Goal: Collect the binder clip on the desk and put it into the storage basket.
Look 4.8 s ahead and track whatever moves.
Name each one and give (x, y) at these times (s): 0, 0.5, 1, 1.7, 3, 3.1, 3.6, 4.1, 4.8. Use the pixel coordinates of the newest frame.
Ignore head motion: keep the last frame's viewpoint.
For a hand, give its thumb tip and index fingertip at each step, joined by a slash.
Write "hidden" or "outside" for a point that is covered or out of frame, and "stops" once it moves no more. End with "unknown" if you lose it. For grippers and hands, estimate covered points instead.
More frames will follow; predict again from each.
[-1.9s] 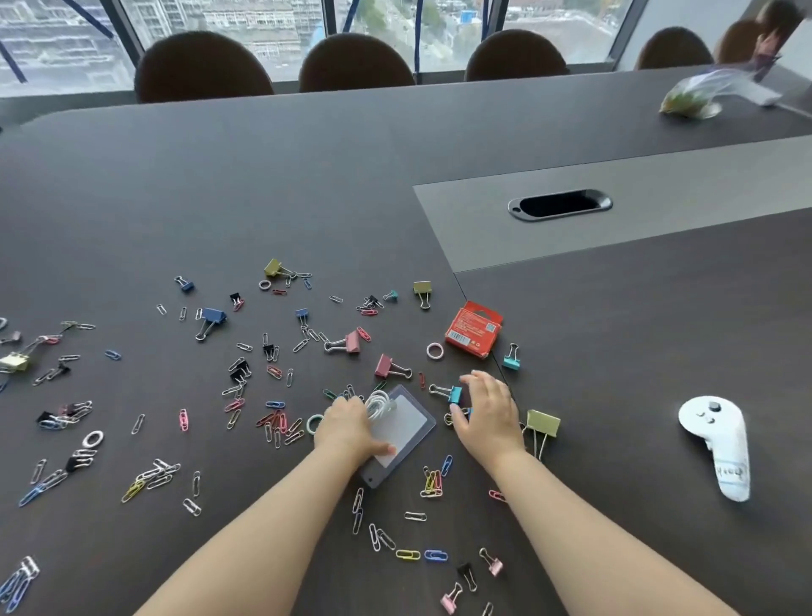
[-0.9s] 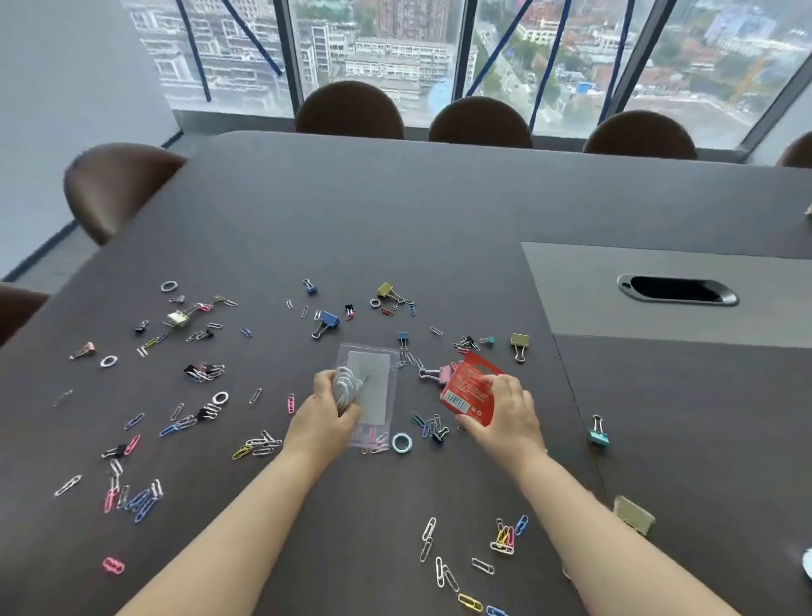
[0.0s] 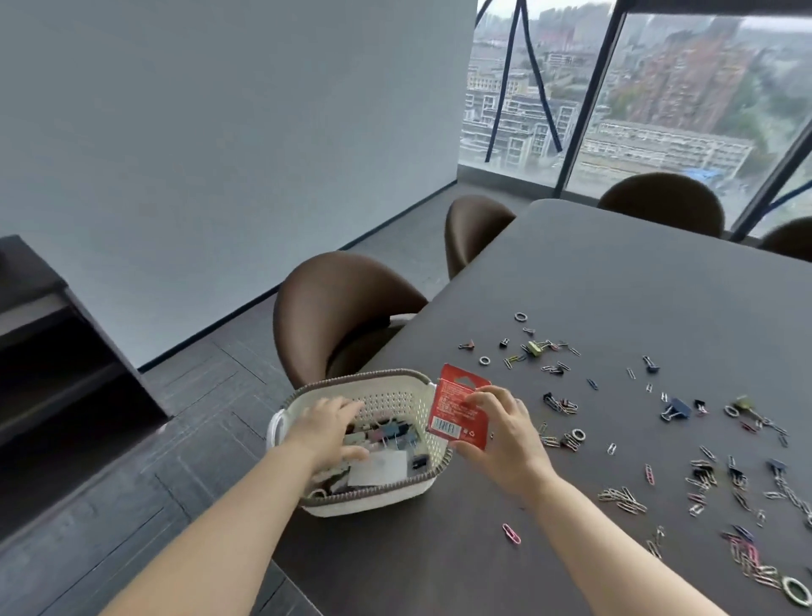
red box: (459, 406) (375, 433) (387, 439) stops
left hand: (368, 446)/(362, 396) (305, 422)/(298, 398) (367, 432)/(365, 407) (605, 566)/(557, 495) outside outside outside outside outside
right hand: (450, 441)/(464, 395) (369, 461)/(380, 424) (436, 417)/(437, 418) outside/(735, 596) outside outside outside outside outside

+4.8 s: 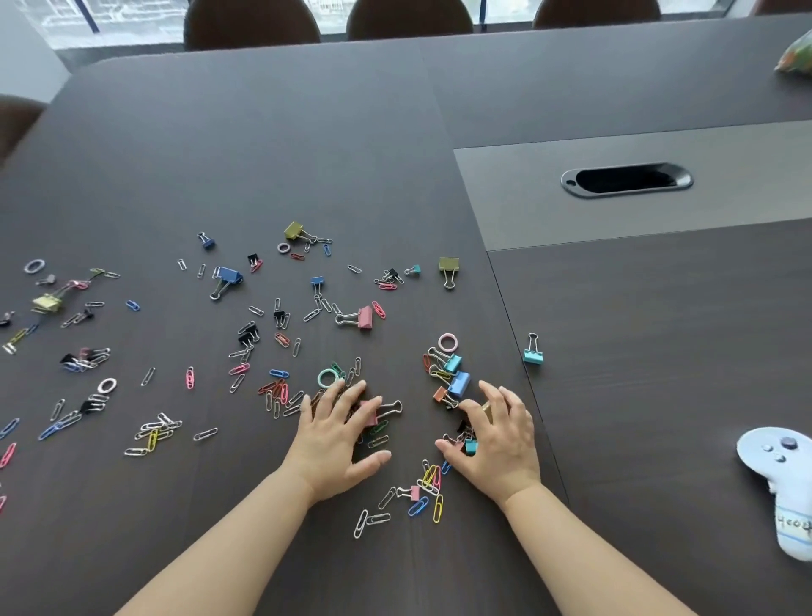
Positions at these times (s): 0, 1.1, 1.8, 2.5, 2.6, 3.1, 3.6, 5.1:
large pink binder clip: (370, 413) (362, 456) outside outside outside stops
teal binder clip: (471, 446) (453, 469) (126, 498) outside outside hidden hidden hidden
teal binder clip: (533, 357) (533, 357) (533, 357) (533, 357) (533, 357) (533, 357) (533, 357) (487, 333)
orange binder clip: (440, 395) (440, 395) (440, 395) (440, 395) (440, 395) (440, 395) (440, 395) (421, 374)
left hand: (387, 451)/(378, 396) (386, 455)/(355, 448) outside outside outside outside (88, 582)/(88, 527) (391, 381)/(384, 326)
right hand: (442, 439)/(465, 413) (431, 455)/(448, 453) (93, 489)/(126, 485) outside outside outside (252, 557)/(268, 510) (426, 387)/(453, 332)

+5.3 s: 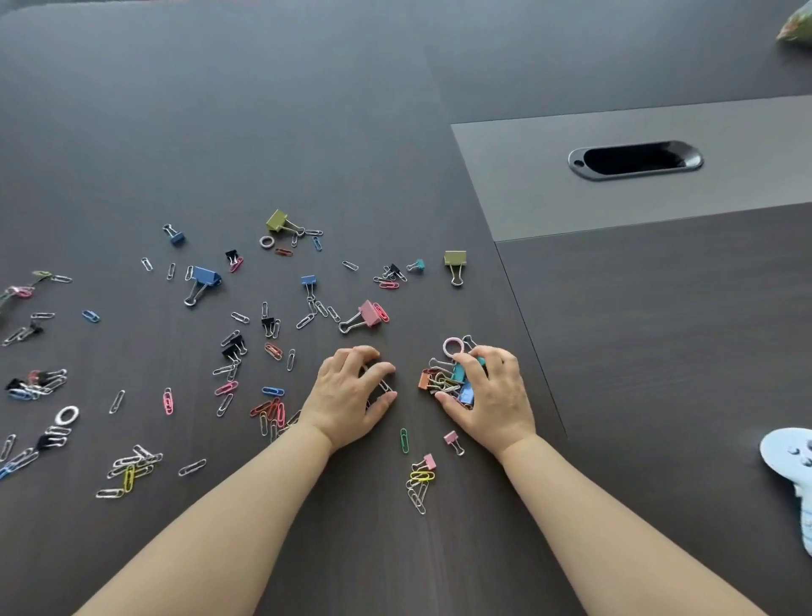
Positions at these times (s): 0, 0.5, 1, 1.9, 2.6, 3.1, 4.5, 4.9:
light blue binder clip: (466, 395) (465, 394) (465, 396) hidden hidden outside hidden hidden
teal binder clip: (458, 373) (461, 374) (458, 377) hidden outside hidden hidden hidden
pale pink ring: (453, 345) (436, 354) (442, 370) stops
left hand: (393, 392)/(387, 371) (387, 385)/(370, 391) (388, 385)/(365, 395) (356, 411)/(335, 435) outside outside outside outside
right hand: (440, 391)/(458, 359) (443, 393)/(466, 361) (446, 388)/(460, 364) (451, 408)/(462, 422) outside outside (196, 543)/(220, 468) (128, 537)/(143, 464)

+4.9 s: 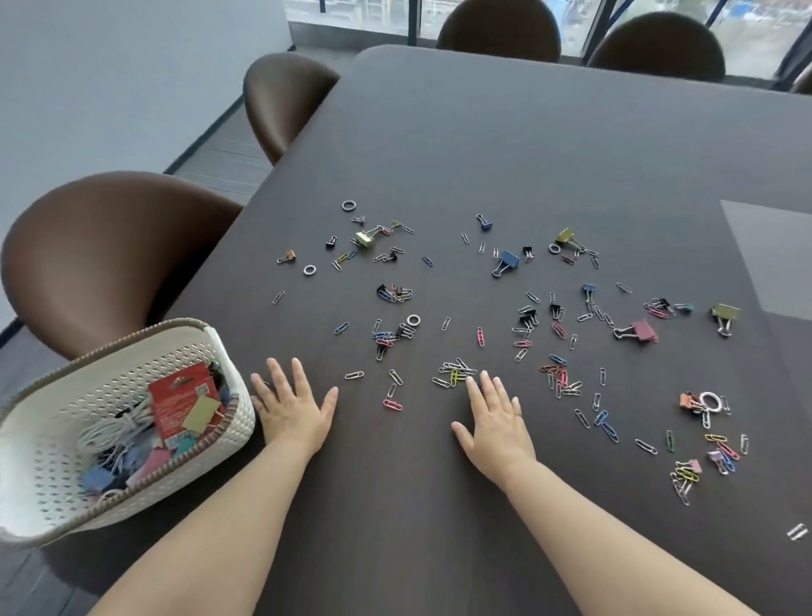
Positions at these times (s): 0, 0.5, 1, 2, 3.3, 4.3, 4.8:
large dark blue binder clip: (509, 260) (509, 260) (509, 260) (483, 268) (473, 317) (372, 343) (296, 363)
left hand: (333, 387)/(290, 358) (378, 404)/(346, 354) (417, 379)/(386, 321) (424, 279)/(418, 268) (431, 310)/(422, 292) (398, 313)/(386, 330) (165, 384)/(151, 389)
right hand: (456, 415)/(472, 371) (452, 404)/(471, 361) (436, 396)/(481, 339) (465, 278)/(470, 271) (454, 308)/(467, 293) (469, 312)/(477, 326) (248, 345)/(265, 354)

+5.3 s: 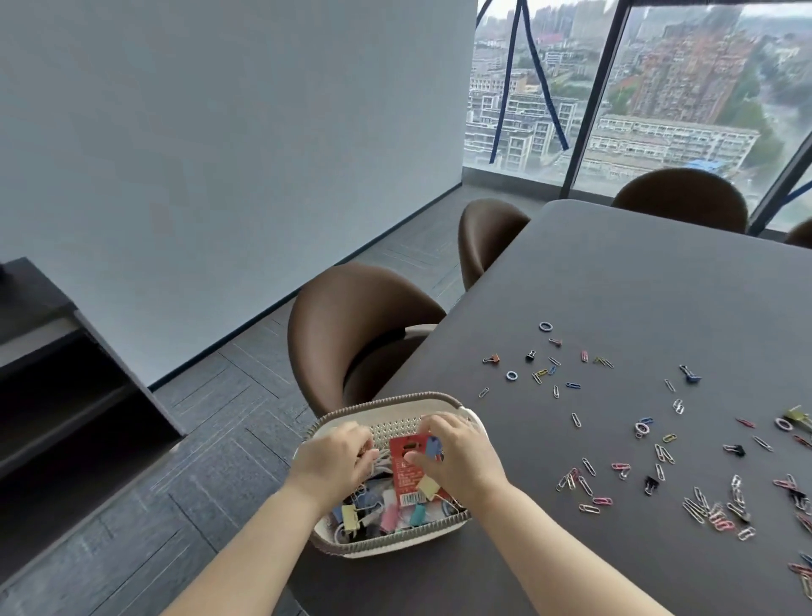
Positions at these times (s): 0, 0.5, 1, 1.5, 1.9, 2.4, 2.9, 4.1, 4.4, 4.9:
large dark blue binder clip: (433, 446) (429, 436) (426, 427) (426, 427) (426, 427) (426, 427) (426, 427) (426, 427) hidden hidden
left hand: (381, 441)/(369, 442) (491, 447)/(487, 425) (567, 514)/(532, 462) (660, 488)/(623, 429) (681, 463)/(665, 414) (673, 477)/(659, 436) (669, 456)/(644, 455) (430, 420)/(411, 432) (383, 443)/(378, 436) (431, 456)/(429, 436)
right hand: (408, 448)/(417, 430) (566, 464)/(569, 431) (692, 548)/(712, 511) (692, 505)/(755, 485) (696, 444)/(725, 425) (711, 479)/(735, 463) (710, 469)/(726, 485) (477, 403)/(491, 414) (426, 419)/(423, 416) (505, 437)/(507, 428)

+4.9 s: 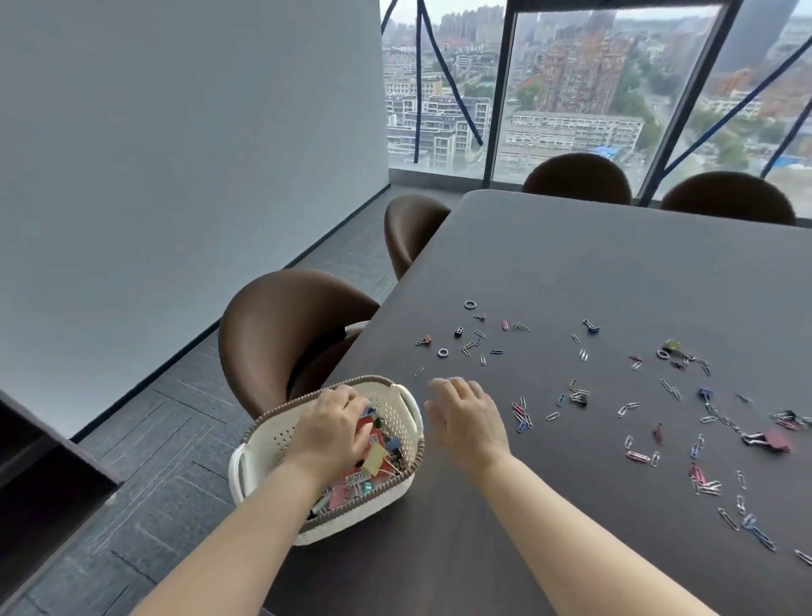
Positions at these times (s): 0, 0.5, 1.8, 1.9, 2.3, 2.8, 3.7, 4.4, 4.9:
large pink binder clip: (775, 439) (775, 439) (775, 439) (775, 439) (755, 443) (693, 481) (693, 481) (693, 481) (672, 471)
olive-yellow binder clip: outside outside outside outside outside outside outside outside (698, 479)
olive-yellow binder clip: (671, 345) (671, 345) (671, 345) (671, 345) (671, 345) (671, 345) (667, 361) (691, 455) (677, 437)
orange binder clip: outside outside (729, 472) (727, 477) (727, 477) (727, 477) (727, 477) (727, 477) (725, 488)
small blue binder clip: (704, 394) (704, 394) (704, 394) (704, 394) (704, 394) (704, 394) (684, 424) (721, 462) hidden
left hand: (367, 432)/(363, 414) (668, 497)/(654, 449) (661, 456)/(635, 420) (660, 455)/(633, 420) (662, 456)/(635, 420) (668, 453)/(634, 419) (677, 455)/(633, 421) (669, 458)/(638, 420) (741, 504)/(703, 446)
right hand: (426, 399)/(430, 392) outside (787, 451)/(795, 436) (810, 442)/outside (771, 417)/(781, 404) (716, 392)/(726, 376) (663, 384)/(660, 361) (770, 463)/(760, 438) (770, 515)/(797, 470)

